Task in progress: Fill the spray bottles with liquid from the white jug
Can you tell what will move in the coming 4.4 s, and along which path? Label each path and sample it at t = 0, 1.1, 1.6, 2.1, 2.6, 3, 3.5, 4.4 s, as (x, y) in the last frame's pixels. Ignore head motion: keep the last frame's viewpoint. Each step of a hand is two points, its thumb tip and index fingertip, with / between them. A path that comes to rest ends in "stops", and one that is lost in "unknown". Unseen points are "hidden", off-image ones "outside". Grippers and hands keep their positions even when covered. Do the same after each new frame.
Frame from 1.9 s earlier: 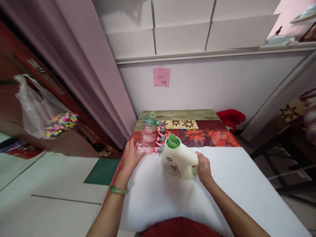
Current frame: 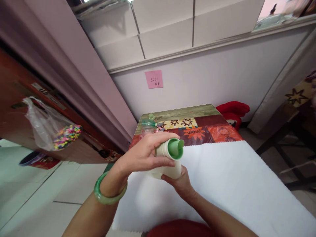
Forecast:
white jug with green spout: (168, 163) (185, 157) (180, 156) (179, 159) (178, 161) (184, 144) (175, 153) hidden
left hand: (178, 167)/(184, 143) (170, 173)/(159, 146) (172, 163)/(164, 139) (176, 166)/(172, 141) (173, 170)/(173, 138) (181, 169)/(182, 165) (176, 167)/(172, 161) unknown
right hand: (160, 177)/(165, 169) (197, 166)/(198, 161) (185, 171)/(186, 158) (176, 174)/(180, 163) (178, 172)/(185, 168) (179, 168)/(179, 161) (186, 175)/(182, 170) (203, 170)/(203, 172)

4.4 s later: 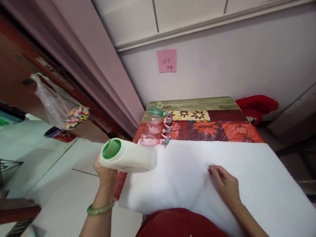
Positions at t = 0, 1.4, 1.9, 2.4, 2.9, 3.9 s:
right hand: (212, 169)/(210, 170) (215, 161)/(219, 150) (246, 164)/(258, 155) (230, 173)/(239, 159) (204, 175)/(210, 158) (227, 135)/(234, 128)

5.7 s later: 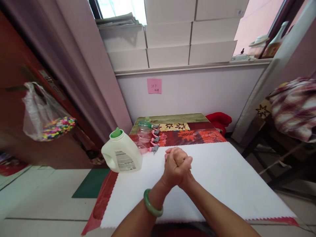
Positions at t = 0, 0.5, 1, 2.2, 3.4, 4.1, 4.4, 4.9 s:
clear pink spray bottle: (143, 150) (143, 150) (143, 150) (143, 150) (142, 149) (176, 151) (180, 153) (183, 162)
pink and grey spray head with tube: (155, 149) (155, 149) (155, 149) (155, 149) (156, 147) (167, 137) (174, 142) (170, 141)

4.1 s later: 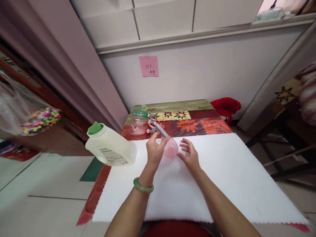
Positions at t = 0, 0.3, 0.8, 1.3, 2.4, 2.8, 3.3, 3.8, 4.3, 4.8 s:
clear pink spray bottle: (170, 147) (175, 149) (178, 161) (180, 165) (171, 151) (168, 147) stops
pink and grey spray head with tube: (161, 130) (170, 135) (165, 135) (166, 140) (168, 137) (168, 136) (164, 133) (165, 133) (167, 129) (165, 130)
left hand: (168, 137)/(166, 134) (176, 143)/(170, 138) (169, 140)/(173, 137) (173, 144)/(175, 142) unknown
right hand: (177, 152)/(182, 140) (171, 157)/(178, 140) (184, 152)/(169, 153) (191, 162)/(169, 159) (179, 155)/(178, 141) (165, 137)/(170, 129) (170, 136)/(174, 133) (162, 138)/(170, 135) (164, 134)/(172, 131) (163, 137)/(172, 133)

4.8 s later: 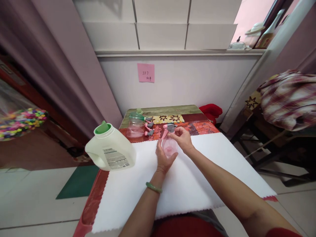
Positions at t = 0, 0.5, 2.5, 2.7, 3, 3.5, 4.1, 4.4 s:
clear pink spray bottle: (170, 147) (170, 147) (171, 147) (172, 147) (171, 145) (171, 146) (172, 146) (177, 139)
pink and grey spray head with tube: (169, 128) (169, 132) (181, 120) (187, 114) (205, 102) (213, 140) (216, 143) (216, 143)
left hand: (176, 153)/(161, 140) (177, 153)/(161, 140) (174, 152)/(166, 140) (174, 152)/(166, 140) (175, 152)/(165, 140) (177, 152)/(165, 140) (176, 153)/(165, 140) (181, 146)/(171, 134)
right hand: (167, 135)/(174, 132) (167, 136)/(174, 137) (174, 126)/(178, 129) (178, 120)/(179, 119) (194, 111)/(193, 111) (217, 143)/(218, 144) (220, 146)/(224, 139) (202, 153)/(202, 150)

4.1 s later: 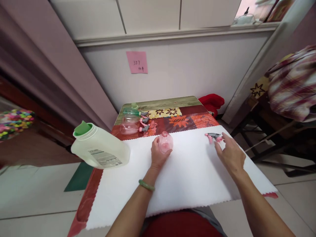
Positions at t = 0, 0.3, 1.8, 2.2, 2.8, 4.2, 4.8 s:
white jug with green spout: (100, 147) (100, 147) (100, 147) (101, 152) hidden (126, 146) (123, 147)
clear pink spray bottle: (165, 143) (171, 135) (170, 138) stops
left hand: (170, 150)/(159, 137) (176, 142)/(165, 131) (69, 178)/(56, 181) (86, 159)/(77, 157) unknown
right hand: (217, 142)/(222, 134) (197, 150)/(197, 147) (168, 155)/(167, 156) (137, 151)/(137, 155) (138, 154)/(143, 140) (139, 153)/(142, 143) (140, 152)/(141, 145)

